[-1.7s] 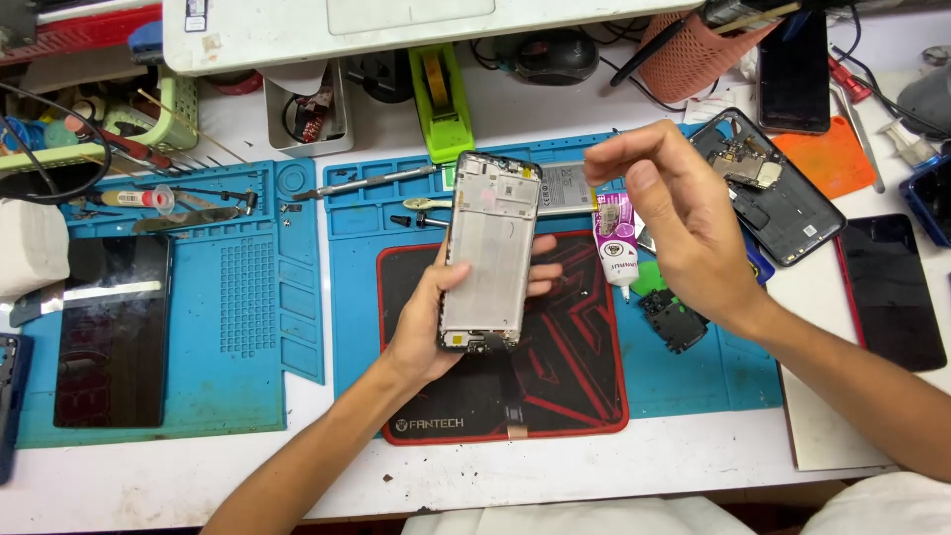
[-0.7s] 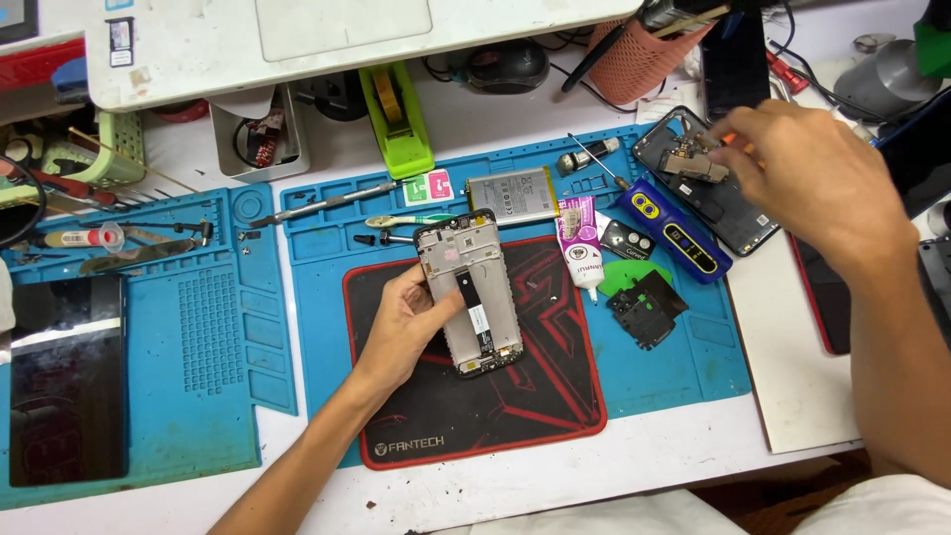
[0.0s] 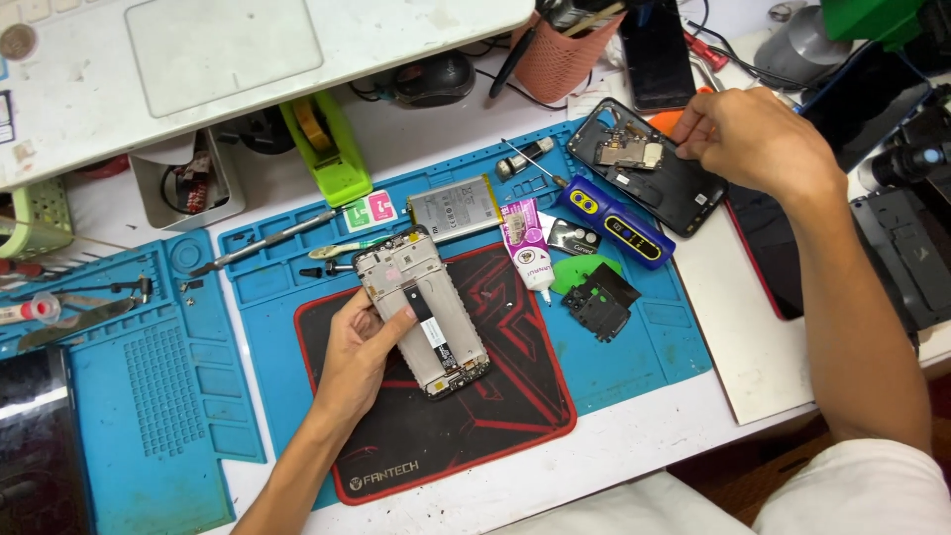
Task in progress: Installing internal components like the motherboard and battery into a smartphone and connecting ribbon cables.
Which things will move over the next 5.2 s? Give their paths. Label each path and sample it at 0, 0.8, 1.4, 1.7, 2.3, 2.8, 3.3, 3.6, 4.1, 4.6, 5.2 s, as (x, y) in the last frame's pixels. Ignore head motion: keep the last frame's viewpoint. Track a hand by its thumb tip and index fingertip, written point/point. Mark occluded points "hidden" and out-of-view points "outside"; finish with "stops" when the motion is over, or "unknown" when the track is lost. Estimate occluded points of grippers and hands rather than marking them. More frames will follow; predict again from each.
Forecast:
silver phone midframe with ribbon cable: (423, 314) (302, 294) (288, 304) (280, 301) (277, 300) (359, 328) (389, 337) (388, 338) (387, 343) (386, 349) (411, 353)
black phone back cover: (648, 166) (463, 320) (392, 349) stops
phone motherboard: (629, 152) (463, 294) (400, 311) (396, 313) (385, 302) (377, 275) (364, 289) (366, 293) (372, 295) (371, 300) (397, 302)
left hand: (413, 309)/(412, 271) (288, 287)/(277, 259) (289, 286)/(278, 268) (276, 285)/(268, 265) (258, 275)/(256, 258) (365, 299)/(361, 286) (386, 330)/(393, 290) (387, 329)/(394, 291) (356, 309)/(353, 352) (353, 310)/(387, 332) (378, 320)/(408, 335)
right hand: (709, 143)/(681, 146) (519, 261)/(514, 268) (425, 321)/(419, 279) (428, 326)/(412, 283) (429, 304)/(435, 321) (415, 260)/(417, 254) (403, 272)/(403, 258) (401, 278)/(401, 264) (400, 283)/(407, 274) (395, 285)/(389, 267) (399, 283)/(397, 281)

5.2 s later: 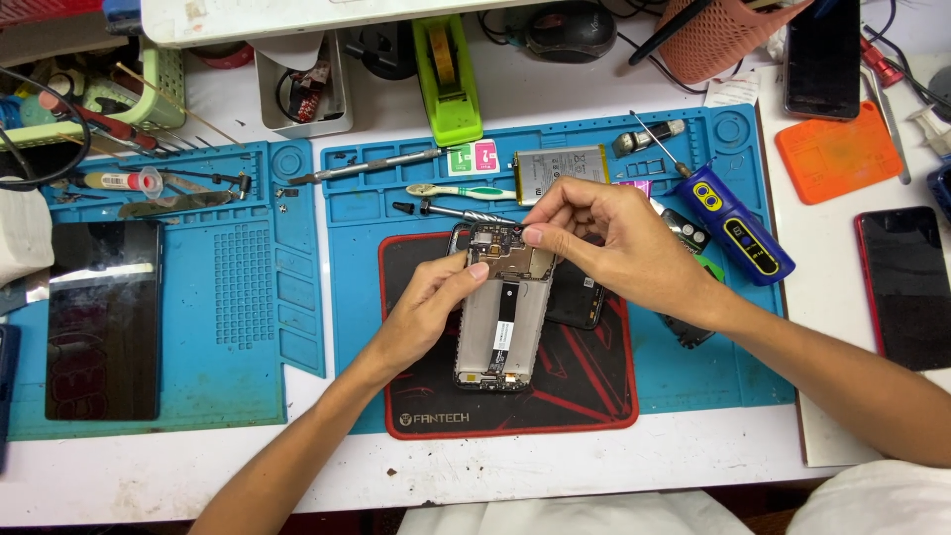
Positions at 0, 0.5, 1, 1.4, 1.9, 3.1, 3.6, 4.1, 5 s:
phone motherboard: (511, 253) (498, 240) (493, 232) (493, 227) (499, 233) (486, 229) (495, 244) (493, 230) (491, 232)
left hand: (479, 267)/(505, 290) (470, 245)/(502, 278) (459, 246)/(481, 279) (462, 246)/(482, 277) (467, 247)/(493, 273) (468, 241)/(508, 255) (472, 249)/(498, 283) (465, 253)/(506, 259) (462, 252)/(502, 241)
right hand: (526, 233)/(522, 230) (509, 260)/(511, 211) (515, 265)/(517, 197) (520, 258)/(518, 198) (523, 262)/(522, 211) (526, 253)/(509, 231) (522, 245)/(510, 221) (528, 255)/(511, 195) (531, 257)/(514, 223)

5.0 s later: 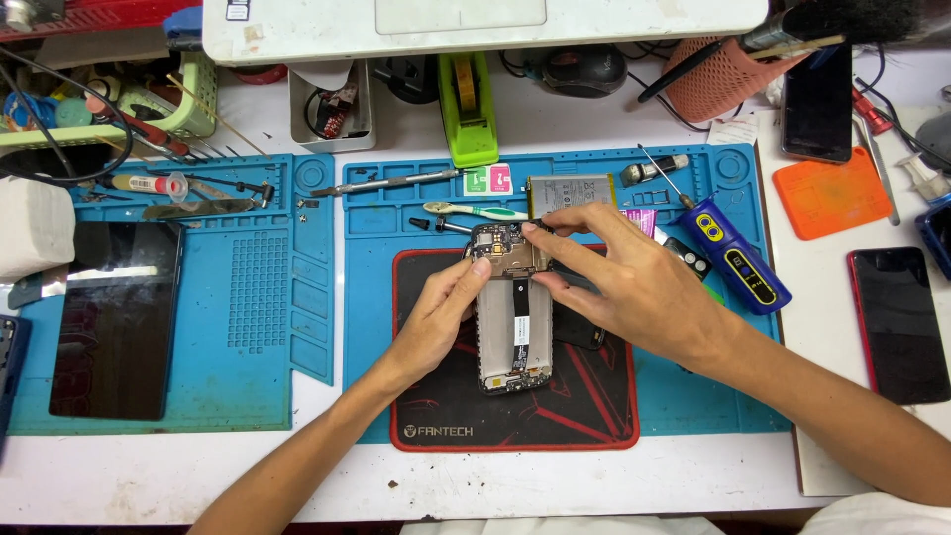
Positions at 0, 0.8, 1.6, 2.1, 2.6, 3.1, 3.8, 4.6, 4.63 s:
silver phone midframe with ribbon cable: (513, 309) (511, 312) (518, 314) (517, 312) (515, 312) (511, 308) (507, 322) (404, 238) (402, 237)
phone motherboard: (510, 250) (503, 248) (513, 254) (512, 252) (515, 252) (514, 250) (524, 269) (391, 179) (388, 179)
left hand: (479, 267)/(517, 259) (485, 260)/(518, 280) (508, 287)/(531, 263) (508, 284)/(531, 261) (512, 307)/(522, 268) (520, 313)/(525, 258) (501, 275)/(508, 305) (382, 183)/(395, 204) (381, 182)/(394, 203)
right hand: (547, 274)/(534, 241) (530, 275)/(527, 244) (545, 277)/(517, 254) (548, 281)/(516, 253) (545, 283)/(516, 253) (541, 283)/(514, 252) (561, 244)/(542, 229) (549, 270)/(558, 271) (545, 273)/(549, 274)

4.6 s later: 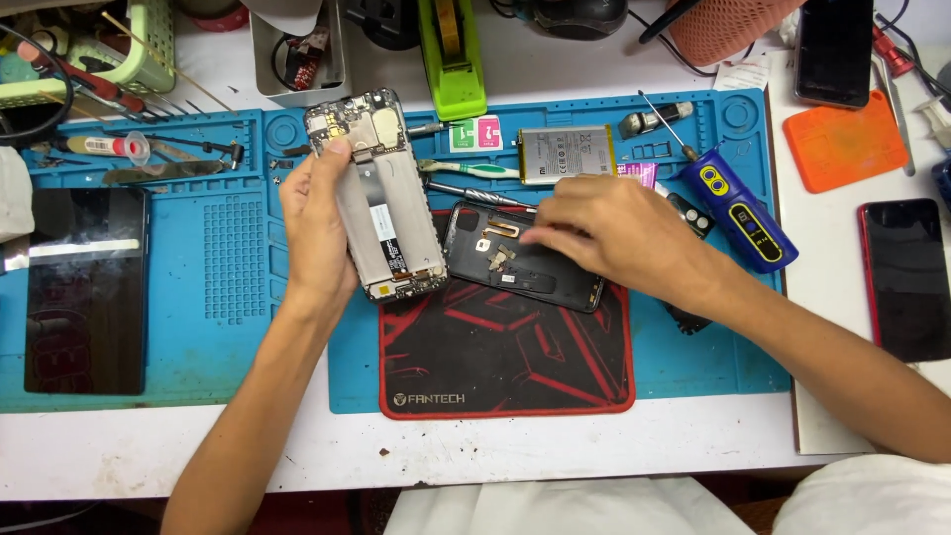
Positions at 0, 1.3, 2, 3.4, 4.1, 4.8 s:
silver phone midframe with ribbon cable: (376, 196) (476, 274) (490, 287) stops
phone motherboard: (357, 129) (490, 218) (507, 235) stops
left hand: (350, 134)/(366, 158) (477, 226)/(498, 237) (496, 242)/(488, 279) (499, 242)/(475, 280) (501, 247)/(482, 282) (503, 238)/(506, 270)
right hand: (534, 234)/(539, 235) (531, 230)/(520, 223) (527, 216)/(536, 214) (524, 215)/(517, 209) (521, 225)/(529, 225) (522, 228)/(516, 212)

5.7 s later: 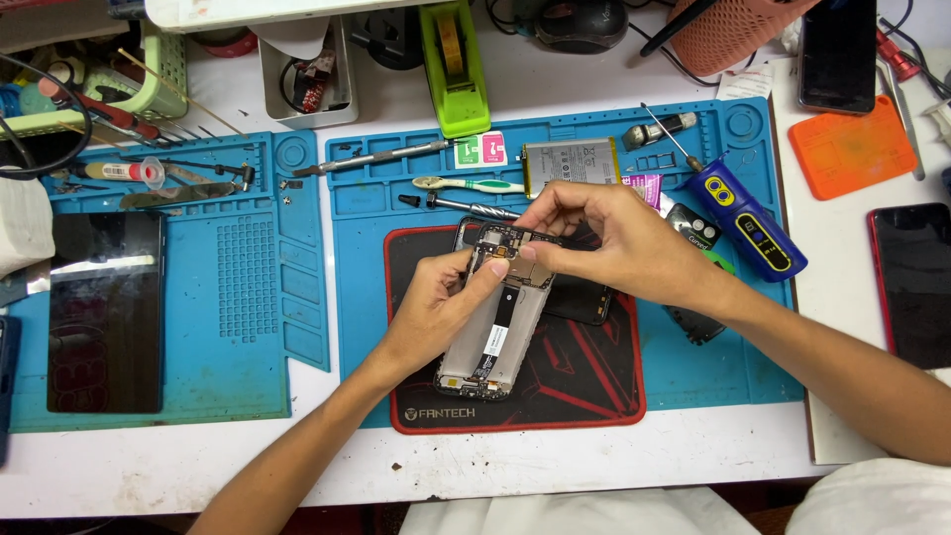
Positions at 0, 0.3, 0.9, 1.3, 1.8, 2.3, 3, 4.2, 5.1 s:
silver phone midframe with ribbon cable: (493, 314) (494, 311) (496, 311) (488, 304) (408, 237) (431, 255) (460, 283) (483, 316) (474, 275)
phone motherboard: (514, 259) (518, 261) (517, 261) (506, 251) (404, 171) (435, 190) (478, 225) (517, 270) (479, 213)
small camera module with flex connector: hidden hidden hidden hidden (510, 257) (515, 248) (532, 242) (530, 250) (549, 267)
left hand: (509, 253)/(502, 294) (507, 271)/(504, 305) (503, 270)/(503, 302) (494, 253)/(483, 289) (394, 176)/(409, 202) (422, 196)/(429, 224) (471, 224)/(471, 256) (499, 282)/(499, 299) (469, 245)/(482, 233)
right hand: (523, 254)/(517, 234) (525, 260)/(522, 246) (519, 260)/(522, 247) (522, 239)/(513, 226) (522, 268)/(521, 253) (534, 251)/(533, 246) (544, 250)/(535, 251) (538, 240)/(529, 236) (566, 236)/(546, 221)

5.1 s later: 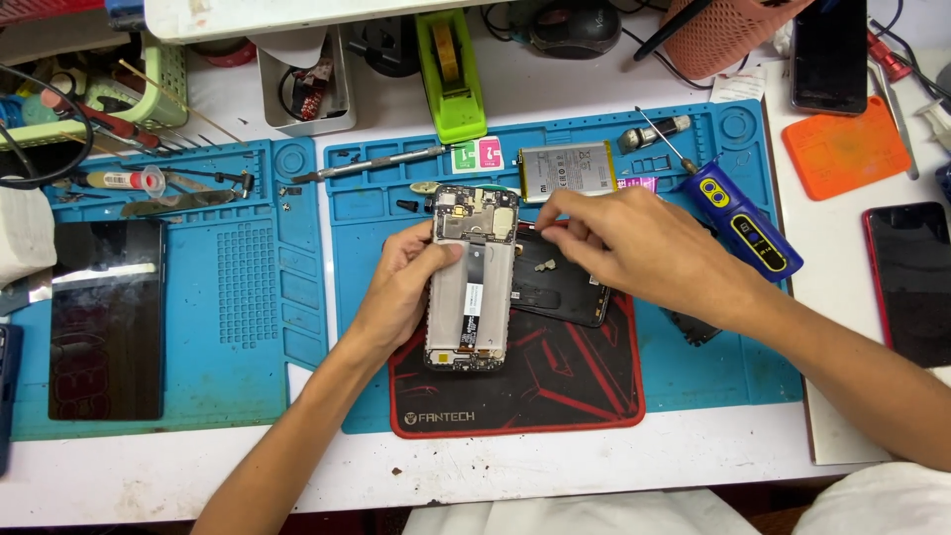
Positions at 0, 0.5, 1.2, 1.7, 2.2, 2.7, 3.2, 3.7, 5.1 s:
silver phone midframe with ribbon cable: (471, 278) (492, 301) (482, 297) (465, 272) (400, 250) stops
phone motherboard: (475, 217) (503, 243) (503, 248) (505, 202) (522, 245) (507, 267) (440, 219) (452, 240) (477, 262)
small camera module with flex connector: (545, 265) (545, 265) (545, 265) (545, 265) (545, 268) (546, 270) (546, 272) (530, 253) (498, 244)
left hand: (466, 249)/(479, 237) (496, 269)/(513, 264) (486, 264)/(507, 251) (461, 238)/(450, 168) (393, 222)/(390, 191) (452, 242)/(465, 191) (450, 235)/(423, 204) (462, 240)/(453, 227) (493, 259)/(496, 233)
right hand: (562, 238)/(542, 224) (539, 235)/(532, 223) (541, 250)/(535, 237) (551, 206)/(536, 196) (562, 263)/(551, 274) (538, 268)/(539, 285) (560, 268)/(556, 254) (542, 261)/(539, 252) (519, 252)/(515, 251)

